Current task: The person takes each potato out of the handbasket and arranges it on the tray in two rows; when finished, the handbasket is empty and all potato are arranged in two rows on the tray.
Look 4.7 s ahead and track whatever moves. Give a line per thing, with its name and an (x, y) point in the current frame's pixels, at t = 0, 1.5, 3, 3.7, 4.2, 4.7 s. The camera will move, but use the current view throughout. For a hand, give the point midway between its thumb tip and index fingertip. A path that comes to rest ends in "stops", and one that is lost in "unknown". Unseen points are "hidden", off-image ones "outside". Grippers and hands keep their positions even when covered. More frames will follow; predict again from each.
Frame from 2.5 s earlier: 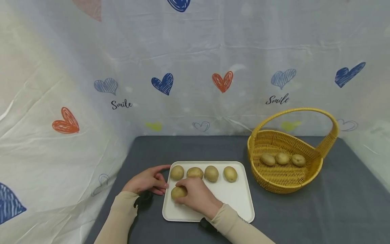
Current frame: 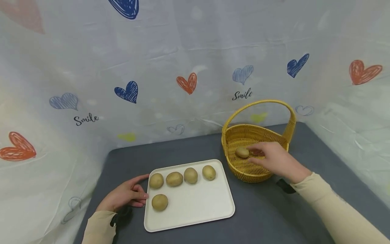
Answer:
yellow-brown potato: hidden (268, 148) (210, 173) (181, 191) (178, 196) (178, 196)
right hand: (245, 155) (263, 148) (207, 174) (176, 192) (174, 196) (173, 196)

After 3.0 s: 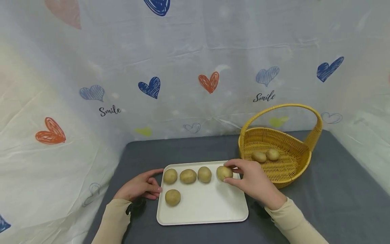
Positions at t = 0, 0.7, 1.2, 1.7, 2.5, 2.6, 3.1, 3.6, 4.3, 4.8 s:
yellow-brown potato: (225, 174) (195, 189) (191, 193) stops
right hand: (223, 175) (191, 190) (188, 193) (187, 193) (187, 194) (187, 194) (187, 194) (187, 194) (221, 182) (271, 158)

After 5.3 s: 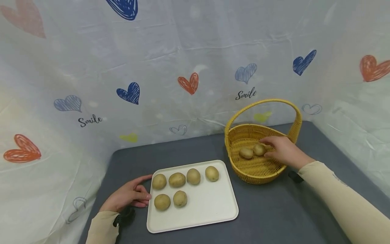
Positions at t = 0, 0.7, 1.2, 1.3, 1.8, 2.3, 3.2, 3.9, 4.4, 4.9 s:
yellow-brown potato: (259, 150) (259, 150) (260, 150) (260, 150) (253, 151) (219, 169) (198, 192) stops
right hand: (261, 148) (258, 149) (258, 149) (258, 149) (252, 152) (218, 171) (196, 193) (196, 195) stops

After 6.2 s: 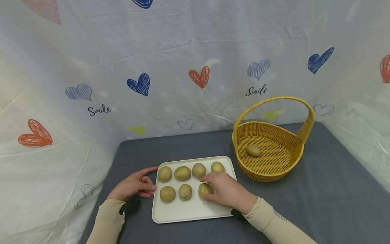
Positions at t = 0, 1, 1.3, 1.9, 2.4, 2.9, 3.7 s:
right hand: (201, 189) (249, 146) (252, 148) (250, 151) (252, 147) (246, 157) unknown

